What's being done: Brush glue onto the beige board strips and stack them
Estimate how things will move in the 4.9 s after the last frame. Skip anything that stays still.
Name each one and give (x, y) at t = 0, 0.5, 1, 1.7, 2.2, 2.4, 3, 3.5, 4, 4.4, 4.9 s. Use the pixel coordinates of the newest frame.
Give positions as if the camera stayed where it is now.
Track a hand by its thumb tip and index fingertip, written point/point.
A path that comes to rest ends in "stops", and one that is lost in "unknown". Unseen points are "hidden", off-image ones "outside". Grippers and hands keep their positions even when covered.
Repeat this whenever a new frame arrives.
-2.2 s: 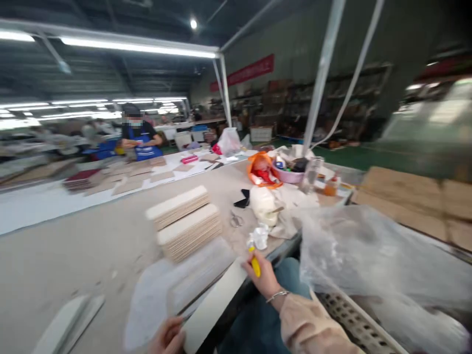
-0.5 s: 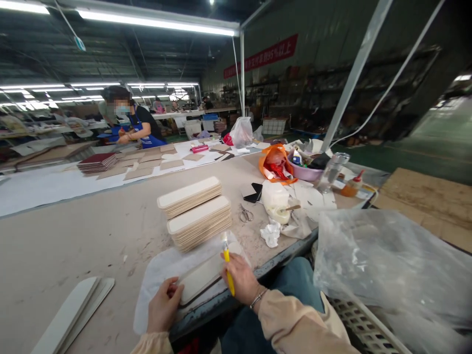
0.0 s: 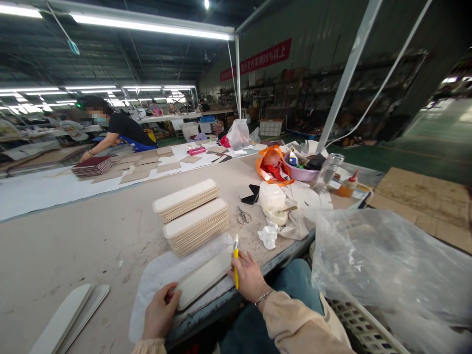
yellow-handled glue brush: (236, 262) (242, 245) (240, 246) (238, 249) (242, 250) (246, 252) stops
white rounded strip: (206, 276) (207, 276) (207, 277) (207, 277) (207, 276) (209, 275) (213, 273) (215, 270) (214, 271) (217, 269) (217, 266)
left hand: (179, 290)/(176, 287) (179, 291)/(176, 287) (179, 291)/(176, 288) (179, 291)/(177, 287) (179, 291)/(177, 287) (178, 291)/(176, 287) (222, 277)/(221, 268) (222, 275)/(223, 270) (222, 276)/(223, 271) (217, 271)/(216, 263) (213, 271)/(207, 265)
right hand: (230, 272)/(231, 268) (237, 254)/(238, 249) (235, 254)/(236, 248) (237, 255)/(235, 251) (238, 257)/(237, 252) (243, 262)/(241, 254) (246, 267)/(245, 258) (244, 266)/(244, 258) stops

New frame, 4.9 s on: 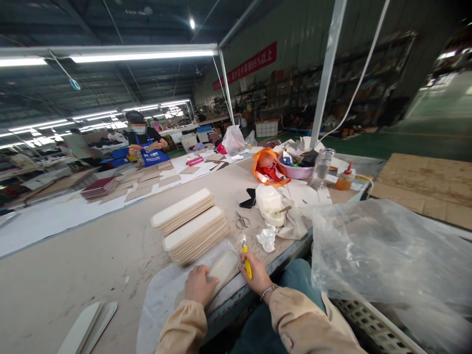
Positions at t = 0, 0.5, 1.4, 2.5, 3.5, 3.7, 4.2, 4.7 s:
yellow-handled glue brush: (246, 260) (248, 262) (246, 256) (257, 249) (257, 247) (258, 249) (259, 243) (240, 217)
white rounded strip: (218, 273) (218, 272) (233, 321) (248, 322) (247, 323) (247, 323) (244, 308) (201, 248)
beige board strip: (218, 276) (218, 275) (233, 319) (249, 321) (248, 323) (247, 324) (245, 310) (202, 249)
left hand: (215, 279)/(209, 273) (212, 279)/(209, 266) (234, 298)/(237, 292) outside/(255, 336) outside/(252, 342) outside/(251, 338) outside/(244, 332) (171, 264)/(172, 260)
right hand: (243, 269)/(243, 262) (244, 269)/(244, 265) (234, 268)/(244, 258) (247, 258)/(256, 251) (249, 254)/(256, 250) (249, 254)/(257, 251) (250, 251)/(259, 247) (230, 221)/(238, 219)

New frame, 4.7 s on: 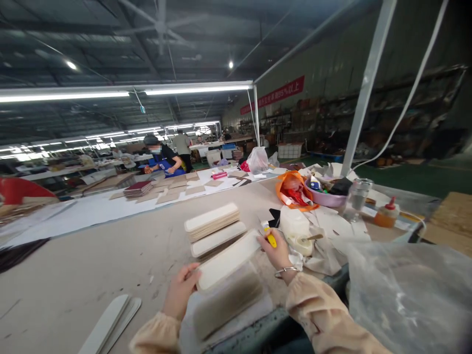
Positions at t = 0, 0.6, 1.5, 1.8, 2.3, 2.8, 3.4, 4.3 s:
yellow-handled glue brush: (269, 236) (251, 222) (236, 291) (212, 304) (245, 276) (231, 290) (237, 295) (323, 239)
white rounded strip: (229, 260) (219, 237) stops
beige board strip: (229, 262) (219, 239) stops
left hand: (201, 270)/(200, 267) (193, 241)/(191, 241) (207, 338)/(200, 305) (207, 339)/(193, 299) (207, 334)/(198, 301) (209, 339)/(199, 302) (209, 337)/(202, 303) (207, 333)/(201, 306)
right hand: (259, 238)/(267, 238) (244, 224)/(247, 223) (234, 286)/(234, 291) (210, 298)/(212, 304) (242, 272)/(242, 278) (232, 286)/(230, 297) (237, 293)/(234, 298) (318, 233)/(321, 239)

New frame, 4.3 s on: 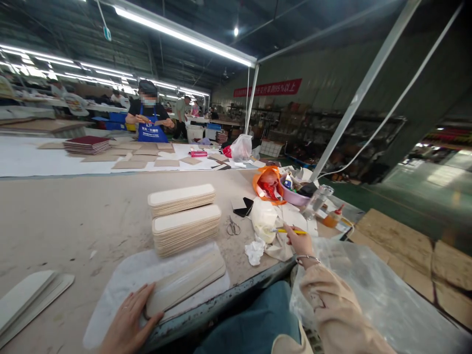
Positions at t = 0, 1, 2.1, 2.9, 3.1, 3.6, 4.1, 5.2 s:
yellow-handled glue brush: (288, 231) (295, 239) (196, 278) (183, 284) (180, 283) (176, 281) (213, 260) (228, 247)
right hand: (286, 226)/(286, 231) (288, 232)/(288, 238) (193, 275)/(195, 279) (177, 283)/(180, 284) (177, 281)/(179, 284) (172, 279)/(175, 282) (212, 257)/(213, 261) (227, 244)/(227, 248)

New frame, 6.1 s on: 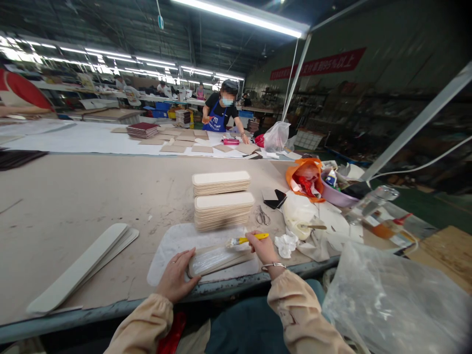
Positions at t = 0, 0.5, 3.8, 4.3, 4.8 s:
yellow-handled glue brush: (249, 239) (260, 237) (283, 224) (293, 227) (294, 227)
white rounded strip: (79, 267) (79, 267) (79, 267) (79, 267) (134, 244)
right hand: (248, 235)/(247, 239) (259, 233)/(259, 237) (296, 225)/(289, 226) (304, 228)/(296, 228) (299, 228)/(292, 227)

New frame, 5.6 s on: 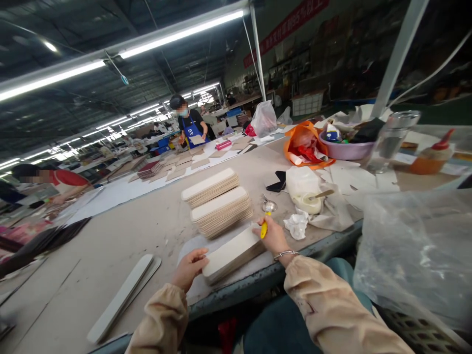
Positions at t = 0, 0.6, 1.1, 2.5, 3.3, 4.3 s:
yellow-handled glue brush: (265, 223) (260, 227) (263, 228) (268, 220) (271, 216) (271, 214)
white rounded strip: (233, 250) (231, 256) (232, 255) (236, 252) (243, 255) (238, 260)
left hand: (210, 258)/(208, 253) (209, 266)/(207, 264) (208, 266)/(206, 265) (231, 250)/(233, 253) (230, 276)/(229, 268) (221, 286)/(223, 277)
right hand: (256, 229)/(261, 225) (254, 236)/(255, 230) (256, 237)/(258, 230) (256, 224)/(265, 220) (260, 222)/(270, 218) (259, 220)/(268, 217)

